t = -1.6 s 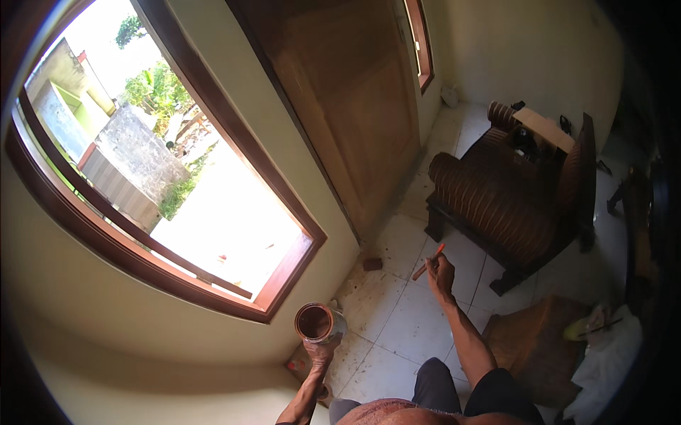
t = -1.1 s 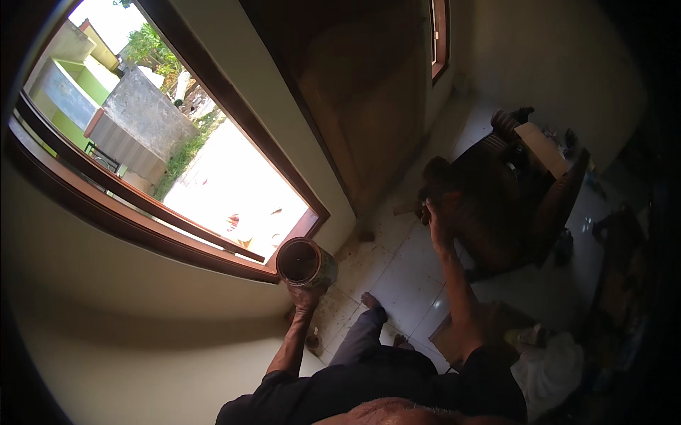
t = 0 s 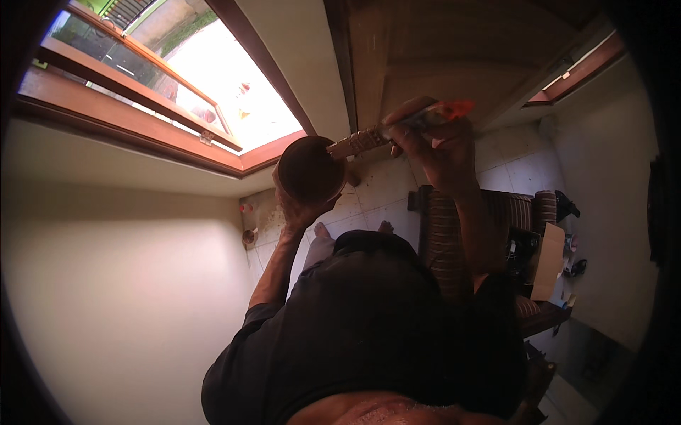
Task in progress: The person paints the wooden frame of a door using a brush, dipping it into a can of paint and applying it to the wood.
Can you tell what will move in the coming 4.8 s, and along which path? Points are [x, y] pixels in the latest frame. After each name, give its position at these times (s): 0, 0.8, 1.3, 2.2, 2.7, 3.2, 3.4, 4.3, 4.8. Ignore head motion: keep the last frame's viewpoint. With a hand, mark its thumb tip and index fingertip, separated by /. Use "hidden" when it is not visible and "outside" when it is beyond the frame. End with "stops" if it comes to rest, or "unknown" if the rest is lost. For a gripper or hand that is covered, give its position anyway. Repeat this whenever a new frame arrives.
paint can with yellow label: [312, 171] [322, 154] [325, 143] [326, 134] [317, 134] [316, 132] [315, 130] [310, 119] [331, 117]
paintbrush with orange-tipped handle: [394, 130] [345, 131] [335, 148] [347, 138] [345, 132] [362, 108] [340, 129] [353, 102] [385, 101]
left hand: [335, 194]/[299, 161] [341, 176]/[303, 138] [344, 172]/[303, 131] [345, 159]/[310, 123] [339, 158]/[299, 124] [334, 157]/[293, 123] [335, 154]/[297, 120] [327, 147]/[290, 109] [354, 138]/[320, 106]
right hand: [396, 130]/[392, 135] [339, 140]/[345, 133] [329, 155]/[335, 149] [342, 143]/[344, 142] [342, 138]/[347, 136] [352, 114]/[353, 113] [335, 134]/[339, 133] [355, 101]/[356, 102] [377, 102]/[380, 101]

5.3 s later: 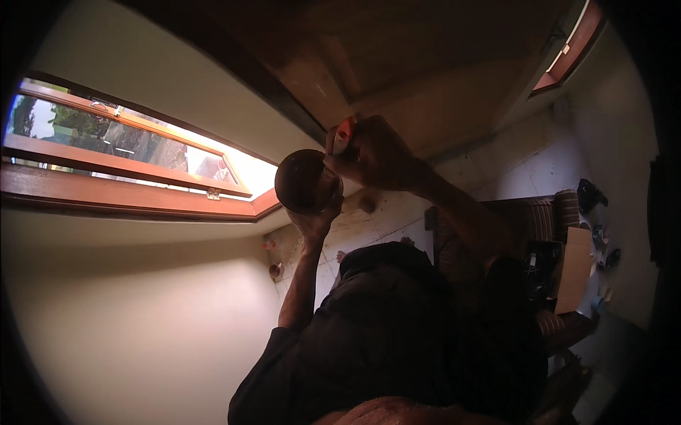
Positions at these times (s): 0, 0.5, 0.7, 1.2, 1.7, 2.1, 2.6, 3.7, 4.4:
paint can with yellow label: [306, 182] [294, 202] [284, 223] [268, 236] [262, 241] [263, 248] [258, 255] [262, 253] [258, 258]
paintbrush with orange-tipped handle: [336, 149] [331, 117] [324, 123] [306, 109] [308, 113] [327, 140] [308, 124] [335, 144] [328, 137]
left hand: [343, 190]/[303, 168] [327, 212]/[279, 202] [317, 231]/[272, 222] [300, 240]/[272, 233] [295, 244]/[264, 237] [296, 249]/[267, 242] [292, 252]/[265, 247] [298, 252]/[277, 248] [294, 255]/[268, 250]
right hand: [329, 159]/[332, 155] [328, 119]/[325, 111] [323, 127]/[319, 120] [298, 111]/[294, 104] [301, 115]/[296, 107] [322, 140]/[320, 133] [306, 126]/[301, 118] [329, 144]/[330, 140] [324, 139]/[323, 135]

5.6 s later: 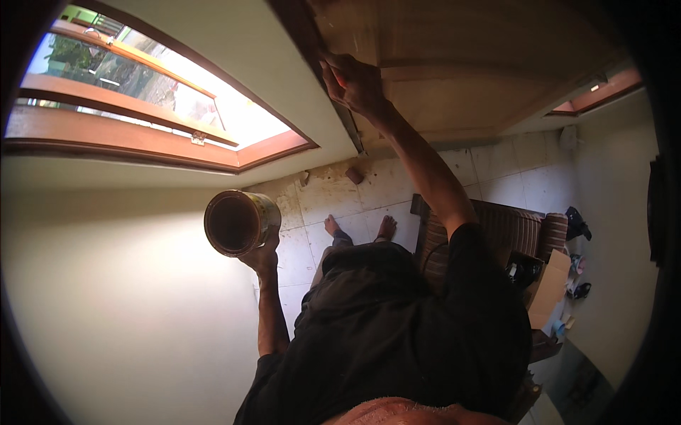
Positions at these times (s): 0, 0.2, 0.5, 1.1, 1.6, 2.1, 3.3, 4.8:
paint can with yellow label: [239, 222] [235, 221] [238, 217] [292, 185] [315, 172] [315, 162] [301, 155] [328, 146]
paintbrush with orange-tipped handle: [328, 65] [337, 63] [345, 110] [349, 142] [327, 163] [333, 151] [311, 181] [357, 151]
left hand: [277, 222]/[241, 213] [272, 222]/[236, 213] [272, 220]/[235, 210] [317, 200]/[269, 176] [340, 188]/[293, 156] [333, 184]/[288, 149] [335, 180]/[294, 140] [347, 172]/[295, 137]
right hand: [325, 70]/[323, 60] [327, 62]/[327, 53] [342, 118]/[345, 114] [340, 138]/[341, 142] [318, 173]/[325, 169] [330, 152]/[333, 150] [307, 191]/[314, 184] [347, 151]/[351, 152]

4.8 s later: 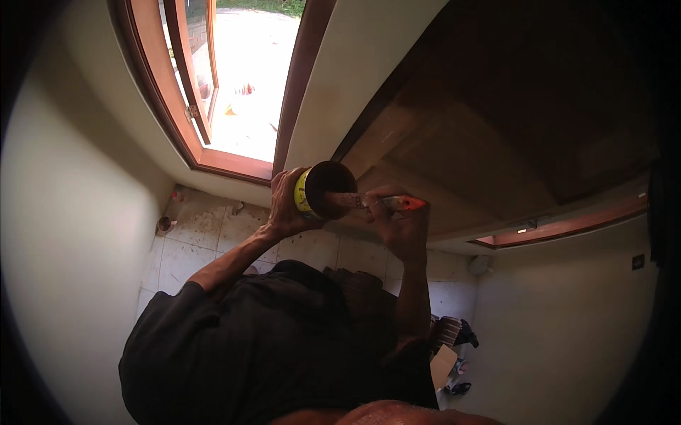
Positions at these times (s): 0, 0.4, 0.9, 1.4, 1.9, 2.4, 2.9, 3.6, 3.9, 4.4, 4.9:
paint can with yellow label: [326, 190] [314, 198] [306, 201] [307, 200] [240, 198] [221, 209] [207, 210] [215, 214] [211, 214] [212, 217] [206, 218]
paintbrush with orange-tipped handle: [376, 202] [353, 220] [361, 209] [394, 204] [352, 186] [337, 183] [352, 164] [326, 190] [352, 174] [325, 187] [320, 197]
left hand: [326, 217]/[308, 170] [316, 223]/[301, 179] [315, 222]/[297, 182] [319, 220]/[308, 185] [258, 220]/[255, 201] [240, 226]/[224, 204] [227, 225]/[214, 206] [233, 229]/[221, 210] [230, 229]/[219, 210] [229, 231]/[220, 213] [227, 233]/[209, 212]
right hand: [369, 199]/[370, 201] [353, 215]/[354, 212] [358, 207]/[360, 206] [394, 196]/[392, 196] [351, 188]/[353, 181] [333, 182]/[337, 176] [345, 162]/[354, 156] [324, 191]/[327, 186] [347, 173]/[356, 168] [323, 190]/[326, 184] [319, 197]/[321, 191]

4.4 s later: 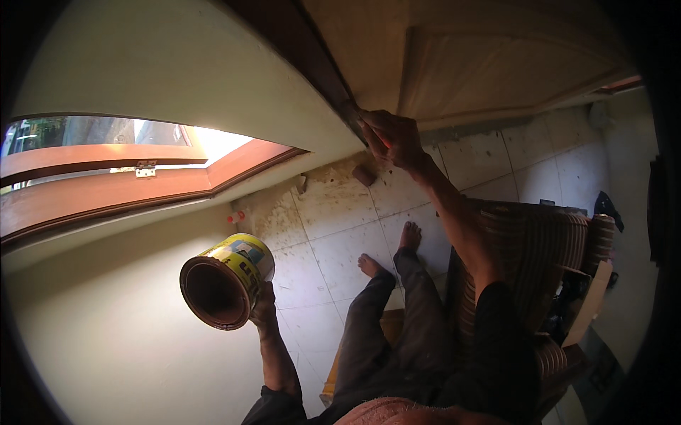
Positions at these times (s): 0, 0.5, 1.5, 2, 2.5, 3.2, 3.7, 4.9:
paint can with yellow label: [226, 282] [224, 281] [228, 275] [298, 289] [360, 328] [334, 291] [318, 241] [185, 258]
paintbrush with orange-tipped handle: [366, 121] [370, 138] [384, 141] hidden hidden outside hidden hidden
left hand: [262, 279]/[234, 269] [263, 279]/[226, 269] [267, 278]/[243, 265] [342, 307]/[238, 269] [394, 344]/[264, 286] [365, 317]/[245, 242] [353, 290]/[225, 201] [247, 284]/[167, 252]
right hand: [366, 126]/[363, 116] [369, 137]/[365, 127] [380, 139]/[384, 136] unknown

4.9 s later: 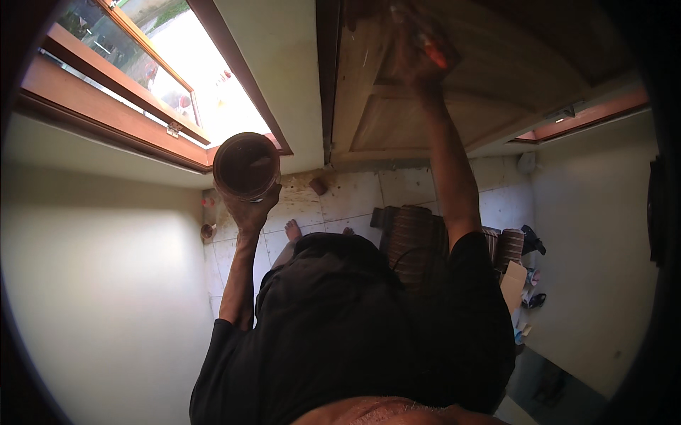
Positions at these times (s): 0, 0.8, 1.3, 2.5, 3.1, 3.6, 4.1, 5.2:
paint can with yellow label: [247, 167] [226, 188] [229, 182] [219, 188] [231, 178] [223, 178] [215, 189] [227, 180]
paintbrush with orange-tipped handle: [413, 32] [378, 66] [390, 30] [361, 97] [381, 61] [354, 119] [359, 97] [411, 78]
left hand: [279, 186]/[234, 163] [263, 200]/[238, 190] [265, 196]/[236, 180] [254, 198]/[227, 182] [262, 189]/[236, 171] [255, 192]/[228, 175] [251, 201]/[222, 184] [264, 194]/[237, 178]
right hand: [394, 21]/[399, 11] [373, 64]/[375, 52] [379, 24]/[381, 17] [357, 96]/[359, 87] [374, 59]/[380, 49] [351, 121]/[347, 120] [352, 93]/[351, 85] [394, 62]/[397, 50]

